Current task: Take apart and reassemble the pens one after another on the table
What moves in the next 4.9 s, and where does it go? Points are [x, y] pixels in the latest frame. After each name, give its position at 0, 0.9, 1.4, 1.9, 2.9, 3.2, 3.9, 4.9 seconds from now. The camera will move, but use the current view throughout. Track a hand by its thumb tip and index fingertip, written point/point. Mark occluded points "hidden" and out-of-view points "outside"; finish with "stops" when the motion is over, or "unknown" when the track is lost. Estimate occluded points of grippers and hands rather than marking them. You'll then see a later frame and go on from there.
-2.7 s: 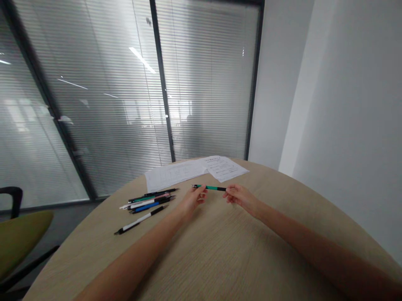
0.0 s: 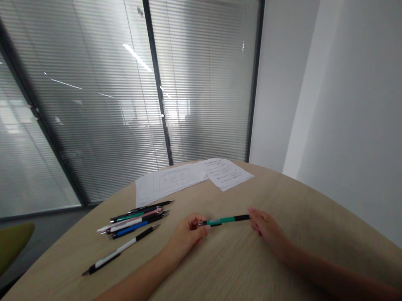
green pen barrel: [225, 220] [223, 222] [223, 222] [221, 222] [218, 220] [220, 222] [219, 221] [214, 217]
black rubber pen grip: [242, 217] [242, 219] [242, 219] [238, 218] [235, 215] [237, 220] [237, 219] [230, 212]
left hand: [210, 228]/[205, 228] [210, 226]/[202, 233] [210, 228]/[202, 236] [203, 214]/[205, 241] [203, 214]/[204, 235] [203, 213]/[204, 236] [203, 214]/[204, 237] [200, 212]/[200, 232]
right hand: [248, 210]/[255, 227] [249, 212]/[256, 227] [251, 212]/[256, 227] [247, 215]/[250, 224] [245, 213]/[243, 219] [244, 214]/[248, 226] [245, 213]/[243, 213] [255, 211]/[252, 208]

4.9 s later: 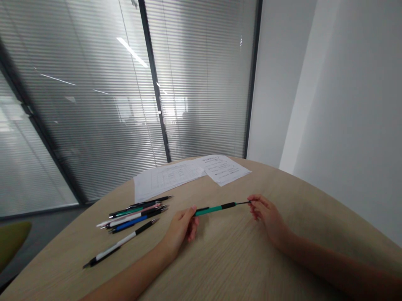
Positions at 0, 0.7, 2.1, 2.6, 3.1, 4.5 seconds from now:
green pen barrel: [212, 210] [214, 210] [224, 229] stops
black rubber pen grip: [228, 205] [229, 205] [240, 226] stops
thin ink refill: [242, 203] [247, 193] [231, 203] [225, 211] [223, 211] [201, 206]
metal pen tip cone: [251, 202] [260, 195] [245, 201] [241, 208] [240, 208] [246, 200]
left hand: [198, 205]/[199, 225] [199, 208]/[200, 226] [207, 222]/[209, 227] [206, 221]/[207, 222] [204, 217]/[205, 222] [196, 216]/[194, 225]
right hand: [252, 204]/[249, 202] [261, 195]/[259, 193] [247, 202]/[244, 201] [241, 208]/[238, 207] [240, 207]/[238, 208] [247, 199]/[245, 201]

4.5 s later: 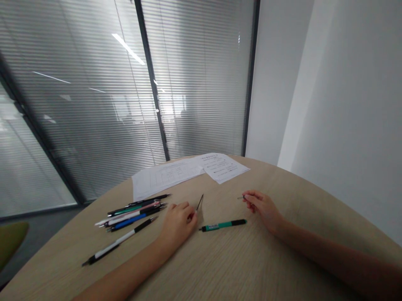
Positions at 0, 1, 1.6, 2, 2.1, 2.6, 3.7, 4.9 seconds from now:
small metal spring: [240, 198] [233, 206] [226, 227] [224, 232] [224, 232] [224, 232] hidden [228, 200]
metal pen tip cone: [244, 197] [238, 204] [231, 224] [228, 231] [229, 232] [229, 231] hidden hidden
left hand: [195, 214]/[193, 222] [201, 217]/[200, 219] [218, 237]/[219, 229] [217, 236]/[220, 237] [217, 236]/[220, 238] [217, 236]/[219, 239] [212, 228]/[214, 232] [212, 233]/[214, 231]
right hand: [245, 196]/[243, 198] [239, 206]/[237, 203] [232, 227]/[230, 228] [231, 233]/[228, 234] [231, 233]/[228, 235] [232, 231]/[229, 233] [244, 204]/[236, 202] [233, 200]/[234, 201]

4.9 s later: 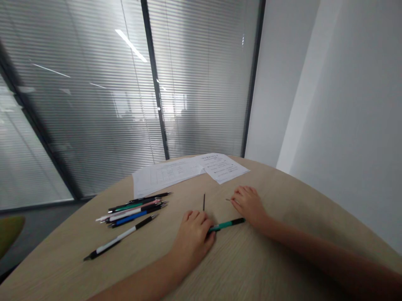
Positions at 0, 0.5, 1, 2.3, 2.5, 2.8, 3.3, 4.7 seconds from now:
green pen barrel: [222, 226] [223, 227] [219, 217] [198, 192] [193, 189] [191, 189] [196, 191] [185, 195]
black rubber pen grip: [237, 221] [237, 222] [237, 218] [243, 205] [234, 216] [206, 207] [193, 207] [202, 207]
left hand: [212, 232]/[214, 230] [212, 234]/[214, 234] [208, 218]/[211, 218] [189, 197]/[190, 204] [184, 196]/[186, 204] [182, 197]/[185, 205] [183, 198]/[185, 207] [177, 189]/[175, 193]
right hand: [233, 200]/[233, 201] [229, 199]/[230, 202] [242, 222]/[236, 220] [250, 207]/[244, 200] [242, 215]/[238, 210] [211, 202]/[206, 201] [197, 200]/[194, 201] [237, 218]/[230, 214]

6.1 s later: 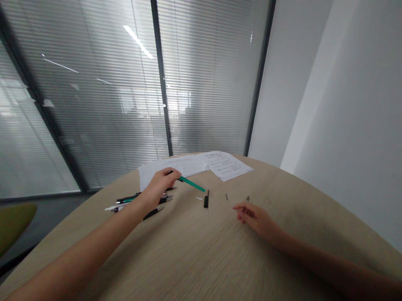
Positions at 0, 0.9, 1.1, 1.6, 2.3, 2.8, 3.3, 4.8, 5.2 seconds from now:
green pen barrel: [187, 181] [230, 214] [233, 216] [205, 196] [227, 214] [221, 204] [223, 215] [223, 213] [225, 218]
small white plastic pen insert: [199, 199] [199, 199] [199, 199] [197, 198] [195, 196] [208, 189] [244, 210] [248, 208] hidden
left hand: [181, 173]/[180, 179] [218, 227]/[217, 222] [223, 233]/[226, 230] [212, 210]/[212, 211] [218, 232]/[221, 229] [216, 224]/[218, 223] [212, 227]/[216, 228] [211, 218]/[216, 219] [214, 224]/[218, 223]
right hand: [241, 215]/[233, 212] [239, 218]/[240, 218] [240, 218]/[240, 220] [234, 224]/[227, 223] [199, 196]/[197, 199] [215, 191]/[207, 190] [245, 211]/[241, 204] [252, 209]/[243, 208] [249, 211]/[243, 208]

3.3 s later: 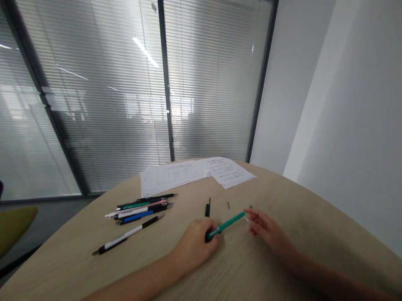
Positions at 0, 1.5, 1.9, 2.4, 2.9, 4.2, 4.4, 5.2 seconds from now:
green pen barrel: [225, 225] [225, 222] [227, 228] [223, 216] [242, 243] [255, 236] [253, 237] [246, 232]
black rubber pen grip: [207, 210] [207, 210] [207, 210] [207, 210] [207, 210] [206, 213] [204, 215] [222, 218]
left hand: [213, 237]/[218, 239] [213, 228]/[218, 228] [215, 234]/[220, 233] [213, 229]/[215, 227] [226, 249]/[227, 247] [200, 216]/[207, 212] [200, 215]/[204, 215] [216, 223]/[214, 220]
right hand: [248, 221]/[243, 214] [256, 219]/[246, 217] [252, 221]/[246, 217] [255, 220]/[251, 205] [245, 250]/[235, 240] [248, 234]/[248, 231] [246, 244]/[244, 233] [244, 239]/[244, 246]

